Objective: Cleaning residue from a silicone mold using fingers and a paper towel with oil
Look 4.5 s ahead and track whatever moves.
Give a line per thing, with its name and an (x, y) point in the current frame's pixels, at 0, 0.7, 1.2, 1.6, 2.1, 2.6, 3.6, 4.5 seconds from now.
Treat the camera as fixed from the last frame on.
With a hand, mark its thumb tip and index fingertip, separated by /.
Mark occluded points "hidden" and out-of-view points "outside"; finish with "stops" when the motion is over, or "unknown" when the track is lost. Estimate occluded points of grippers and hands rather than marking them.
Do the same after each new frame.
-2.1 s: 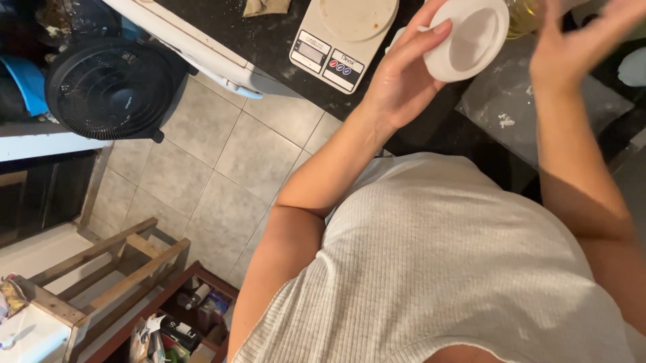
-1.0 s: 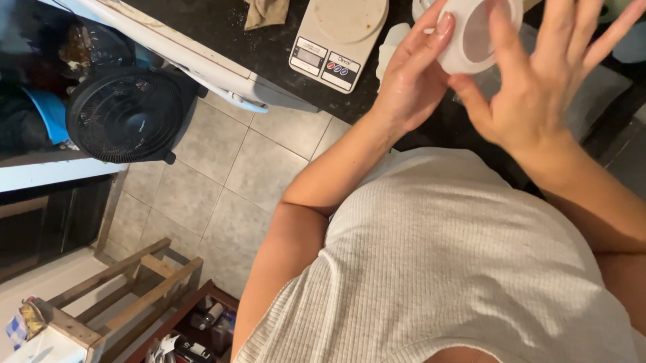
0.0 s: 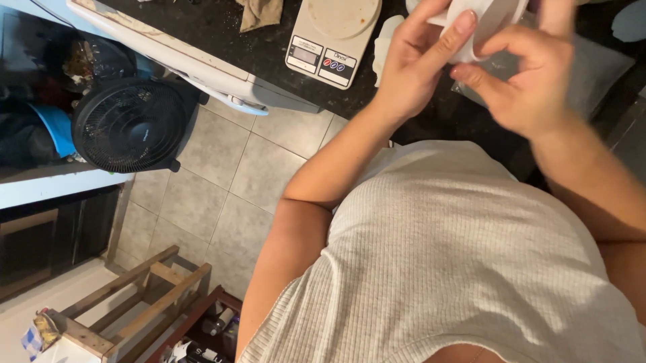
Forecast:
round translucent white silicone mold: (487, 25) (479, 21) (482, 14) (479, 17) (470, 13) (480, 22) (502, 20) (505, 19)
left hand: (467, 22)/(474, 6) outside outside outside/(469, 0) outside outside/(471, 3) (478, 0)/(497, 2) outside
right hand: (452, 66)/(486, 52) (459, 69)/(457, 54) (477, 48)/(501, 1) (456, 47)/(476, 17) (452, 51)/(483, 5) (451, 74)/(455, 39) (462, 62)/(488, 51) outside

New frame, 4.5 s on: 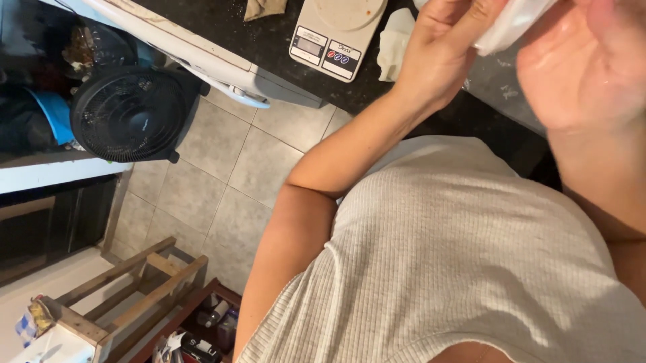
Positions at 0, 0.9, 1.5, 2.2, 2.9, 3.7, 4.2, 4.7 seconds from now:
round translucent white silicone mold: (512, 20) outside (519, 3) outside outside (515, 7) (519, 15) (523, 18)
left hand: (493, 0)/outside outside outside outside outside (482, 8)/outside outside outside
right hand: outside (486, 61)/(472, 22) (486, 73)/outside (499, 32)/(486, 23) (513, 49)/(509, 35) (465, 69)/outside (472, 65)/(496, 40) (465, 91)/(514, 74)

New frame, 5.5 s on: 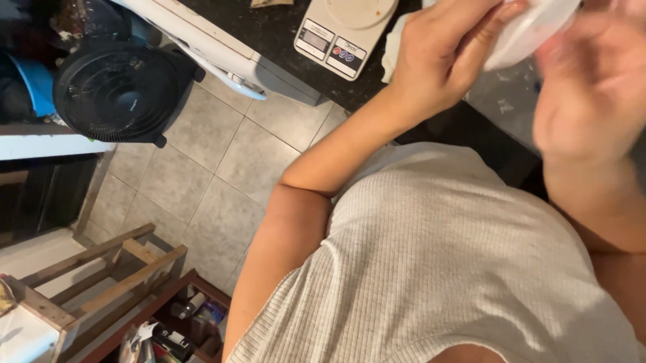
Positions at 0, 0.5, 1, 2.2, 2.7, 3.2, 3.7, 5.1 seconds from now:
round translucent white silicone mold: (531, 30) (536, 35) (527, 34) (527, 34) (516, 43) (497, 36) (507, 20) (484, 37)
left hand: (496, 16)/outside (507, 15)/(515, 8) outside/(481, 30) (493, 10)/outside (484, 9)/(516, 3) (486, 1)/(496, 23) outside/(497, 16) (492, 2)/(470, 26)
right hand: (535, 40)/(534, 30) (521, 62)/(514, 54) (503, 66)/(522, 58) (485, 74)/outside (458, 84)/(493, 81) (500, 63)/(537, 5) (477, 52)/(508, 43) (459, 58)/(508, 35)

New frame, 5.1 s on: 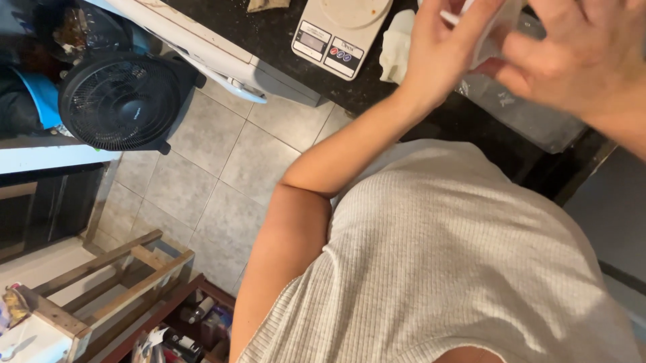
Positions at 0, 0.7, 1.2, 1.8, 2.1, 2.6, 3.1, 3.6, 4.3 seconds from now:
round translucent white silicone mold: (489, 28) (491, 23) (499, 27) (503, 33) (501, 16) (497, 21) (477, 37) (497, 23) (490, 4)
left hand: outside/(474, 18) outside outside outside (542, 14)/outside (526, 50)/outside outside/(493, 23) (526, 67)/outside (502, 3)/outside
right hand: (463, 50)/(513, 25) (465, 68)/(481, 31) (468, 74)/outside (477, 78)/(507, 16) (472, 66)/outside (535, 67)/(513, 37) unknown

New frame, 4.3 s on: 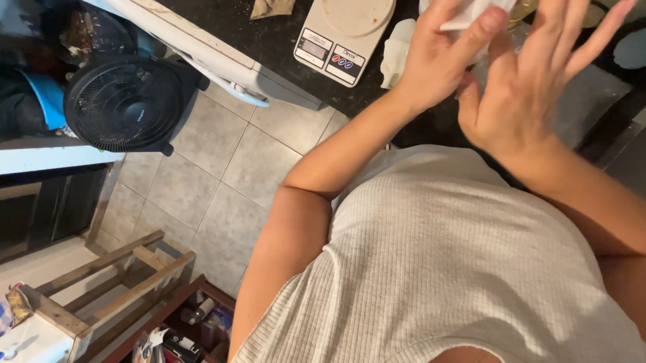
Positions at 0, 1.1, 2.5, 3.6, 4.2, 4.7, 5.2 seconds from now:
round translucent white silicone mold: (481, 14) (491, 47) (494, 49) (485, 36) (480, 47) (478, 51) (452, 32)
left hand: (493, 14)/outside (451, 6)/(505, 24) (446, 9)/(482, 22) (466, 33)/(474, 15) (442, 14)/(488, 10) (335, 40)/(343, 38) (369, 89)/(370, 89)
right hand: (462, 67)/outside (445, 93)/(467, 49) (447, 74)/(475, 62) (489, 72)/(478, 57) unknown

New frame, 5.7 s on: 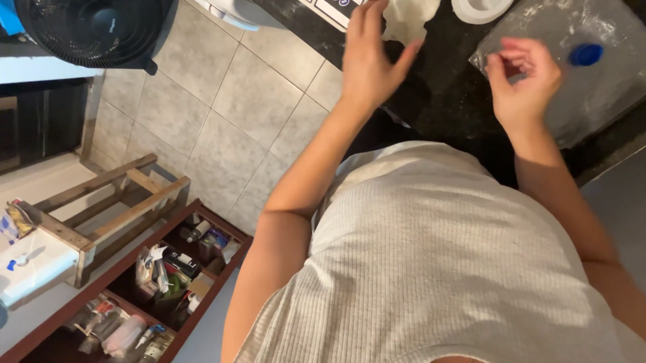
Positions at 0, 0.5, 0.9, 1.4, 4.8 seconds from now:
irregular cream-colored silicone mold: (409, 16) (428, 25) (477, 60) (443, 146) (440, 64)
left hand: (419, 39)/outside (410, 37)/(414, 13) (365, 41)/(379, 45) (410, 91)/(399, 72) outside/(444, 2)
right hand: (495, 52)/(503, 43) (477, 62)/outside (529, 31)/outside (526, 65)/(590, 16) (488, 59)/(522, 57)

